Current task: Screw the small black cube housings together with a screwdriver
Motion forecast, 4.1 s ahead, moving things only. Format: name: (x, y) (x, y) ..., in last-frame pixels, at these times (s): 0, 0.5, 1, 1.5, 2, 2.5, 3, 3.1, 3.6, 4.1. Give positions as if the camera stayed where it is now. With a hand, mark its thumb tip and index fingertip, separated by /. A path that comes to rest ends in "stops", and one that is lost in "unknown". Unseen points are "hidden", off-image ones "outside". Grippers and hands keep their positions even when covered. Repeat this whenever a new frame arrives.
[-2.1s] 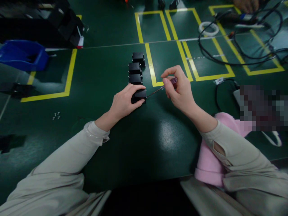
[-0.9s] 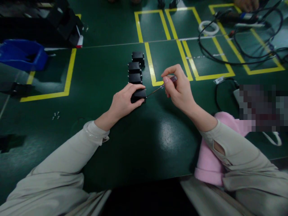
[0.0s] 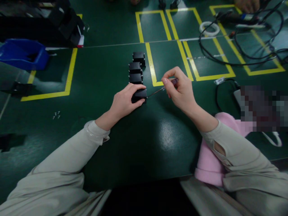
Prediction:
left hand: (143, 100)/(145, 88) (143, 100)/(145, 88) (142, 100)/(145, 88) (143, 100)/(145, 88) (144, 101)/(145, 88) (146, 103)/(146, 92) (145, 102)/(146, 89) (147, 103)/(147, 95) (147, 100)/(146, 98) (147, 100)/(146, 98)
right hand: (162, 79)/(164, 81) (164, 79)/(162, 78) (163, 79)/(163, 82) (164, 79)/(162, 80) (163, 81)/(161, 77) (161, 84)/(159, 79) (161, 87)/(157, 79) (162, 89)/(157, 79) (155, 88)/(156, 88) (161, 89)/(155, 83)

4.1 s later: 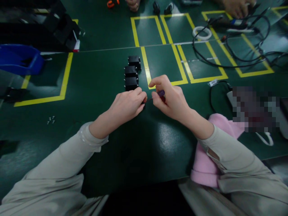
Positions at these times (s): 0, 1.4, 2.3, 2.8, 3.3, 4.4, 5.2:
purple-handled screwdriver: (156, 97) (168, 85) (162, 85) (162, 86) (161, 87) (161, 87) (158, 85)
left hand: (143, 103)/(142, 101) (144, 101)/(142, 100) (26, 153)/(25, 147) unknown
right hand: (155, 93)/(149, 87) (170, 75)/(172, 73) (164, 76)/(167, 78) (162, 79)/(165, 81) (162, 81)/(164, 82) (162, 81)/(164, 82) (157, 80)/(162, 84)

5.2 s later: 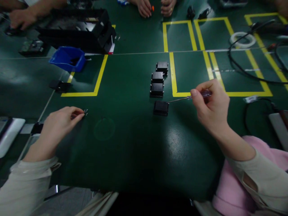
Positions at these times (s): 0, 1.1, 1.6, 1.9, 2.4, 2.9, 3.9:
purple-handled screwdriver: (191, 97) (182, 95) (182, 94) (183, 94) (182, 94) stops
right hand: (191, 92)/(195, 96) (178, 91)/(184, 92) (179, 89)/(185, 90) (179, 89)/(183, 89) (178, 89)/(182, 89) (178, 89)/(179, 88) (176, 88)/(176, 87)

